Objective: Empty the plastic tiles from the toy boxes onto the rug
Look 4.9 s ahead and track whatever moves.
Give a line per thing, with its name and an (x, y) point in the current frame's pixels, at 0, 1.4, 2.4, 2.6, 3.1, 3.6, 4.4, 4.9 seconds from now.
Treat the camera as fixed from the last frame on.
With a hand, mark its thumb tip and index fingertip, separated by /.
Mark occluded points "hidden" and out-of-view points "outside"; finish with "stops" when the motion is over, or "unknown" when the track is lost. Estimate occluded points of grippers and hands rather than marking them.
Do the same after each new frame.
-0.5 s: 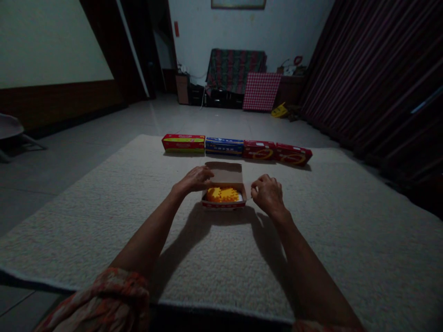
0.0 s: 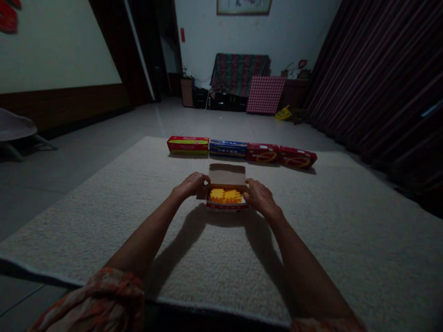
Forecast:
white and red cardboard box: (227, 196) (215, 164) (213, 162) (215, 158) (244, 176) (258, 193) stops
yellow plastic tiles: (226, 196) (214, 168) (200, 186) stops
left hand: (204, 187)/(210, 185) (197, 171)/(200, 158) (193, 168)/(195, 158) (196, 163)/(199, 149) (222, 173)/(227, 165) (234, 183)/(233, 175) (242, 187)/(237, 168) (240, 185)/(240, 169)
right hand: (246, 193)/(246, 183) (230, 172)/(230, 162) (227, 169)/(229, 167) (229, 166)/(230, 159) (262, 171)/(262, 166) (287, 185)/(290, 180) (272, 187)/(279, 171) (277, 180)/(276, 179)

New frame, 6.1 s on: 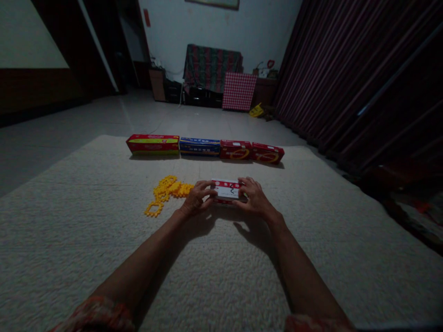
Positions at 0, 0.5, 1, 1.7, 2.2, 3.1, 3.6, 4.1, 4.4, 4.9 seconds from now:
white and red cardboard box: (227, 193) (254, 180) (318, 187) (322, 189) stops
dark red box with yellow swirl: (267, 154) (267, 154) (267, 154) (265, 153) (266, 161) (219, 198) stops
left hand: (211, 197)/(216, 195) (214, 186)/(218, 183) (215, 182)/(220, 180) (223, 186)/(226, 185) (222, 181)/(226, 177) (210, 199)/(213, 195) (210, 194)/(213, 193) (208, 189)/(214, 189) (209, 192)/(214, 190) (208, 195)/(211, 191)
right hand: (235, 201)/(240, 199) (259, 188)/(262, 184) (320, 190)/(324, 186) (262, 158)/(265, 148) (265, 165)/(270, 155) (231, 201)/(220, 190) (231, 195)/(224, 189) (232, 188)/(228, 188) (231, 194)/(230, 183) (233, 195)/(229, 190)

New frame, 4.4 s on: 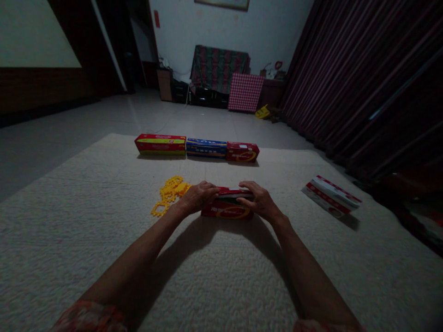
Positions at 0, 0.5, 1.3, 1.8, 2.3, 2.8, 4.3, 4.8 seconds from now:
dark red box with yellow swirl: (227, 204) (226, 204) (228, 204) (227, 206) (229, 206) (229, 206) (196, 165) (190, 162)
green plastic tiles: hidden hidden (229, 203) (229, 203) (231, 202) (229, 202) (196, 174) (188, 200)
left hand: (215, 194)/(220, 193) (215, 198)/(218, 194) (205, 181)/(207, 188) (213, 187)/(212, 191) (204, 192)/(211, 189) (202, 195)/(208, 193) (174, 161)/(171, 159) (171, 160)/(166, 157)
right hand: (238, 198)/(237, 187) (241, 199)/(236, 194) (251, 182)/(254, 174) (245, 198)/(242, 197) (253, 198)/(250, 192) (254, 200)/(247, 192) (218, 179)/(218, 169) (216, 176)/(213, 166)

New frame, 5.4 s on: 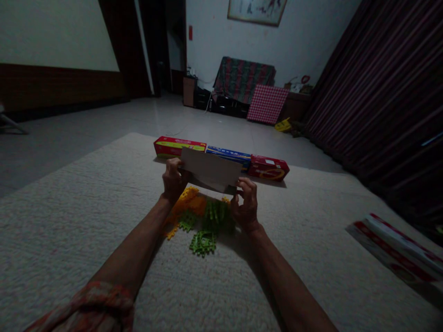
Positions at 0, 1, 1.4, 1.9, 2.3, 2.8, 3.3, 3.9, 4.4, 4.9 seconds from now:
dark red box with yellow swirl: (210, 177) (283, 243) (292, 256) (285, 248) (291, 254) (292, 258) (289, 254) (282, 250) (309, 201) (315, 183)
left hand: (186, 169)/(181, 165) (245, 215)/(249, 210) (237, 209)/(241, 203) (252, 222)/(248, 197) (253, 225)/(257, 207) (254, 234)/(262, 226) (254, 229)/(262, 226) (259, 247)/(263, 245) (256, 204)/(261, 204) (253, 183)/(258, 183)
right hand: (238, 195)/(236, 183) (314, 236)/(311, 227) (338, 235)/(333, 227) (309, 239)/(316, 217) (320, 241)/(324, 223) (316, 249)/(318, 247) (313, 250)/(314, 250) (291, 263)/(293, 257) (315, 208)/(313, 196) (324, 188)/(317, 177)

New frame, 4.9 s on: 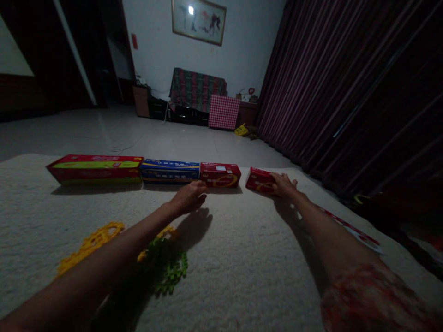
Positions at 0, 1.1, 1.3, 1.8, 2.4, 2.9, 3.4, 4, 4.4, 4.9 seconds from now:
dark red box with yellow swirl: (220, 175) (227, 199) (233, 223) (186, 249) (192, 255) (192, 255) (191, 257) (199, 260) (199, 259) (201, 256)
left hand: (202, 196)/(208, 196) (204, 199)/(208, 195) (203, 227)/(210, 219) (147, 251)/(159, 242) (167, 249)/(170, 232) (169, 252)/(171, 219) (165, 256)/(167, 215) (164, 255)/(176, 221) (187, 241)/(200, 241) (159, 233)/(168, 237)
right hand: (274, 186)/(267, 175) (245, 208)/(247, 192) (253, 232)/(256, 216) (212, 262)/(218, 239) (221, 255)/(215, 243) (219, 263)/(208, 243) (219, 255)/(206, 241) (248, 210)/(246, 200) (223, 223)/(235, 193) (247, 234)/(238, 229)

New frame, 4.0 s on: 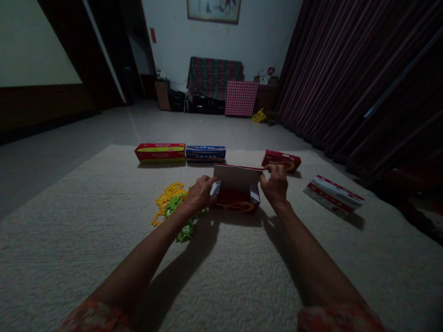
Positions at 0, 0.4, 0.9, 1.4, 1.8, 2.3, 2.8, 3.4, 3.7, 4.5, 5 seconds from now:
dark red box with yellow swirl: (235, 197) (234, 197) (235, 198) (235, 198) (233, 197) (219, 175) (190, 166) (180, 162) (181, 163) (208, 160) (258, 193)
red plastic tiles: (234, 197) (234, 197) (234, 197) (234, 197) (232, 196) (217, 178) (187, 171) (173, 168) (191, 188) stops
left hand: (214, 196)/(218, 179) (227, 189)/(233, 191) (209, 186)/(213, 189) (217, 184)/(219, 178) (212, 188)/(219, 178) (196, 173)/(202, 160) (170, 170)/(171, 162) (158, 168)/(158, 159) (161, 168)/(163, 160) (187, 162)/(192, 149) (236, 186)/(242, 177)
right hand: (264, 173)/(263, 168) (247, 181)/(255, 164) (263, 189)/(257, 187) (252, 190)/(255, 186) (256, 194)/(250, 183) (242, 181)/(236, 165) (213, 176)/(209, 166) (206, 170)/(200, 160) (205, 169)/(200, 159) (231, 168)/(228, 152) (280, 193)/(277, 180)

